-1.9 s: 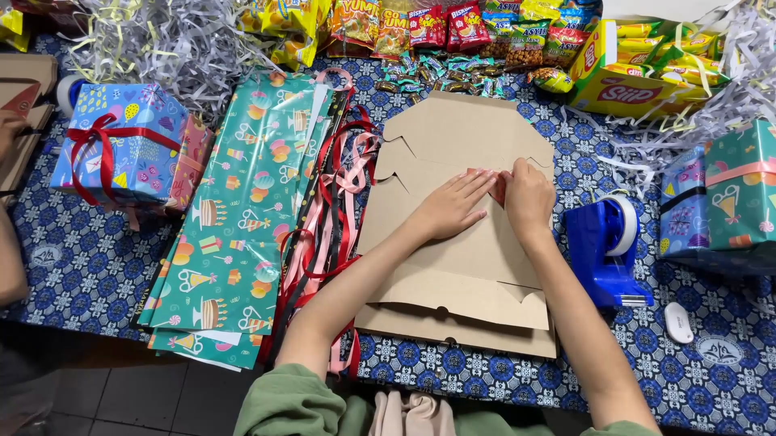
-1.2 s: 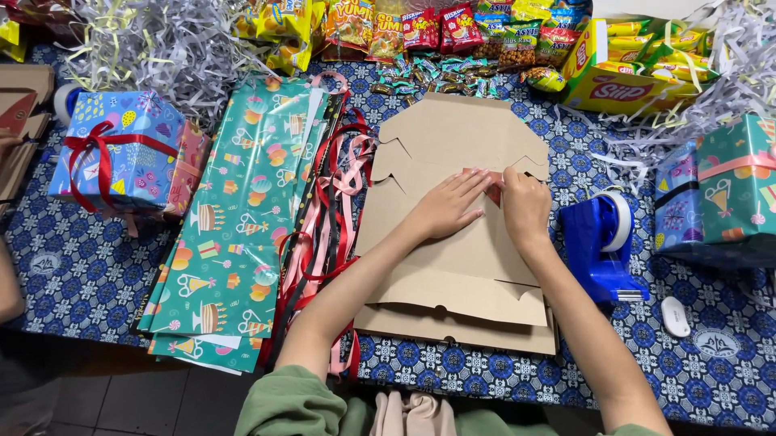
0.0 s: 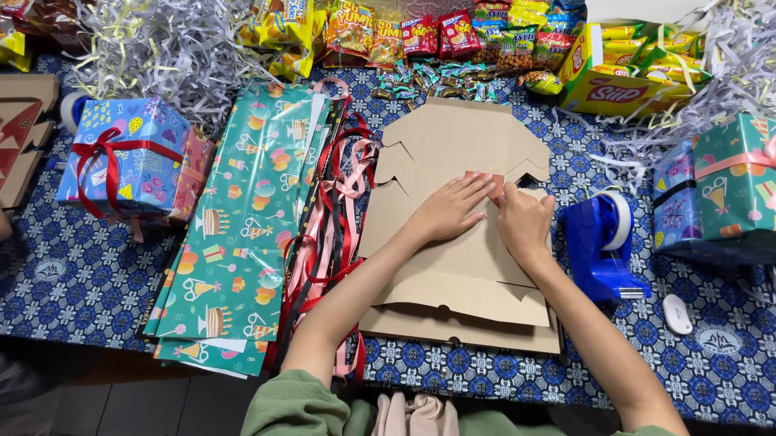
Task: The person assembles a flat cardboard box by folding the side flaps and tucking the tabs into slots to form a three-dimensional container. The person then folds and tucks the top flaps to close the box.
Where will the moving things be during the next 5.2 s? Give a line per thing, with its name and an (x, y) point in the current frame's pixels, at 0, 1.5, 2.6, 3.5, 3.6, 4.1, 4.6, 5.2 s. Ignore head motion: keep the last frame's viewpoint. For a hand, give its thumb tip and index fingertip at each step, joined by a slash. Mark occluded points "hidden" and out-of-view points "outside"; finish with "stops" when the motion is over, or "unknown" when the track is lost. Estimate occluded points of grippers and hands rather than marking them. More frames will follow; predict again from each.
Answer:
left hand: (483, 217)/(493, 186) (478, 213)/(490, 196) (411, 171)/(399, 144) (407, 190)/(415, 179) (407, 190)/(415, 180) (421, 181)/(417, 185) (423, 209)/(417, 191) (420, 214)/(415, 195)
right hand: (497, 197)/(507, 201) (493, 180)/(489, 177) (459, 201)/(442, 187) (440, 167)/(444, 171) (438, 171)/(444, 173) (441, 170)/(450, 173) (433, 178)/(417, 168) (418, 185)/(413, 173)

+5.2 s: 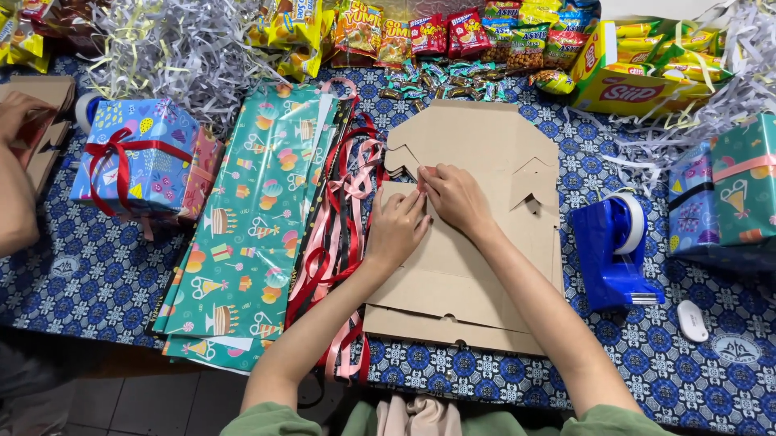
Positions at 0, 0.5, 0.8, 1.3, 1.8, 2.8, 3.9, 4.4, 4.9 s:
flat brown cardboard box blank: (467, 216) (468, 216) (467, 217) (468, 216) (468, 216) (467, 217) (466, 215) (458, 236) (460, 234)
left hand: (429, 216)/(424, 197) (428, 218)/(417, 192) (426, 219)/(416, 188) (428, 218)/(421, 201) (426, 218)/(422, 205) (427, 220)/(414, 184) (407, 210)/(407, 179) (406, 234)/(414, 217) (384, 168)/(383, 171)
right hand: (426, 187)/(422, 175) (426, 198)/(418, 181) (423, 203)/(421, 194) (426, 187)/(423, 185) (438, 174)/(443, 157) (466, 161)/(467, 146) (545, 143)/(551, 118) (528, 183)/(538, 164) (526, 183)/(537, 167)

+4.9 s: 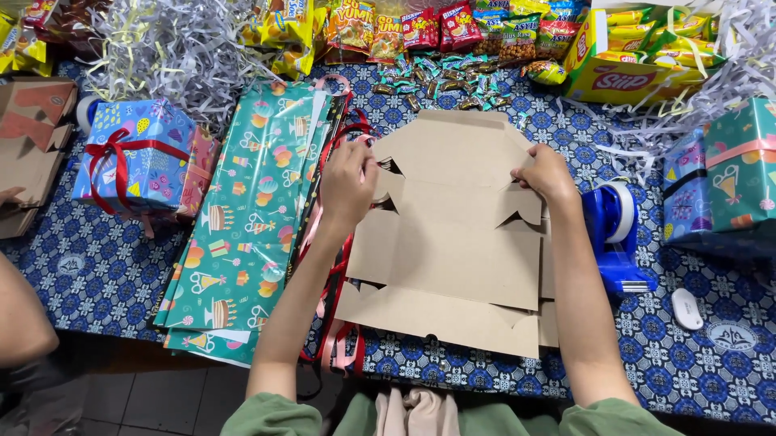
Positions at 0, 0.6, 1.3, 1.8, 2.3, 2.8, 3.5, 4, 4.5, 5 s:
left hand: (372, 159)/(372, 162) (492, 182)/(490, 149) (489, 184)/(499, 162) (473, 180)/(483, 151) (474, 165)/(481, 146) (475, 171)/(491, 151) (482, 176)/(486, 148) (473, 175)/(486, 149) stops
right hand: (518, 172)/(529, 156) (516, 170)/(529, 154) (515, 147)/(513, 153) (490, 130)/(492, 157) (503, 142)/(496, 157) (505, 136)/(509, 137) (496, 133)/(512, 141) (496, 151)/(510, 153) (492, 173)/(508, 174) (494, 174)/(507, 178)

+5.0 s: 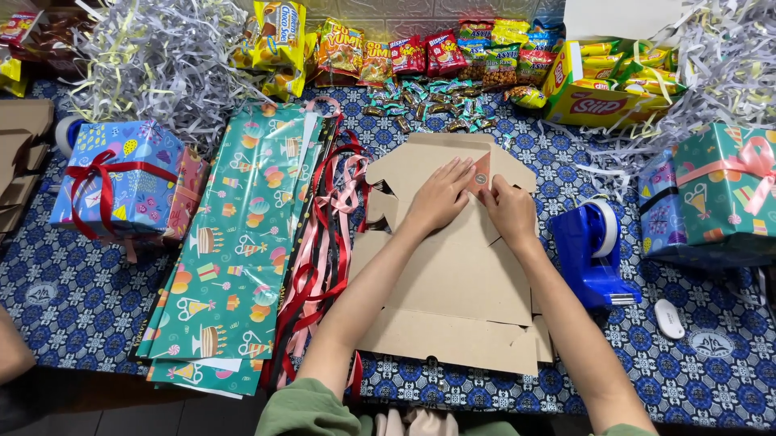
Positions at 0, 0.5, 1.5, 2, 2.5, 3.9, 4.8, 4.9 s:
right hand: (483, 193)/(496, 197) (483, 184)/(493, 176) (491, 187)/(488, 157) (489, 184)/(496, 144) (490, 190)/(485, 160) (480, 207)/(489, 207) (492, 184)/(492, 162) (493, 184)/(492, 163)

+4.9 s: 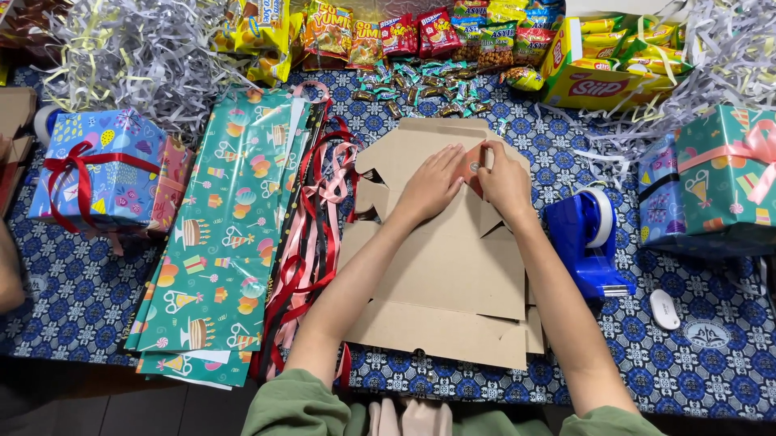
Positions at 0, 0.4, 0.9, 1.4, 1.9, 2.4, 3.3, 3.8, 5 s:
left hand: (462, 181)/(465, 153) (462, 180)/(465, 153) (462, 178)/(468, 163) (468, 193)/(468, 180) (377, 150)/(366, 153) (371, 156)/(361, 155) (393, 159)/(396, 153) (398, 163)/(399, 156) (393, 192)/(404, 182)
right hand: (486, 171)/(486, 149) (483, 169)/(486, 146) (500, 157)/(506, 128) (460, 171)/(454, 161) (448, 176)/(441, 159) (417, 182)/(424, 169) (408, 185)/(415, 163) (410, 186)/(419, 145) (413, 178)/(406, 160)

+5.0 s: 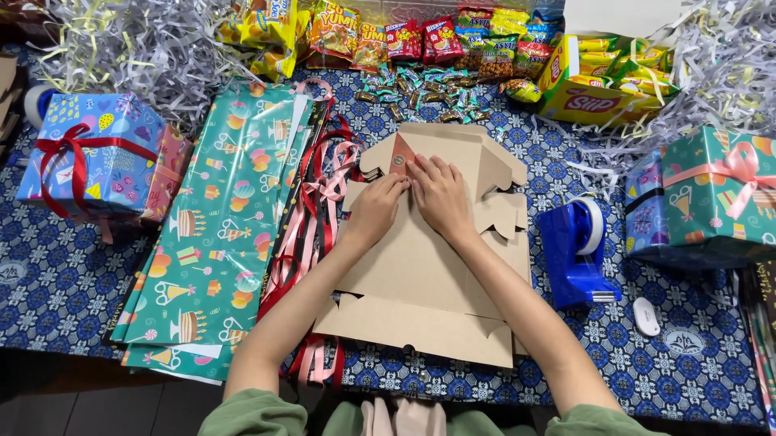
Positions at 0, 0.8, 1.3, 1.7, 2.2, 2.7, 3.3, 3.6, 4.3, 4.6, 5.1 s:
left hand: (393, 193)/(405, 183) (391, 193)/(396, 181) (394, 193)/(395, 181) (408, 203)/(395, 180) (407, 202)/(395, 182) (408, 208)/(396, 186) (403, 211)/(403, 200) (399, 212)/(401, 202) (405, 209)/(403, 196) (408, 211)/(403, 198) (409, 210)/(416, 196)
right hand: (415, 180)/(408, 162) (401, 170)/(399, 151) (396, 158)/(396, 134) (396, 159)/(394, 138) (398, 175)/(392, 158) (396, 183)/(390, 166) (396, 184)/(389, 175) (393, 193)/(406, 199) (400, 174)/(389, 171) (398, 170)/(393, 163) (397, 147)/(395, 145)

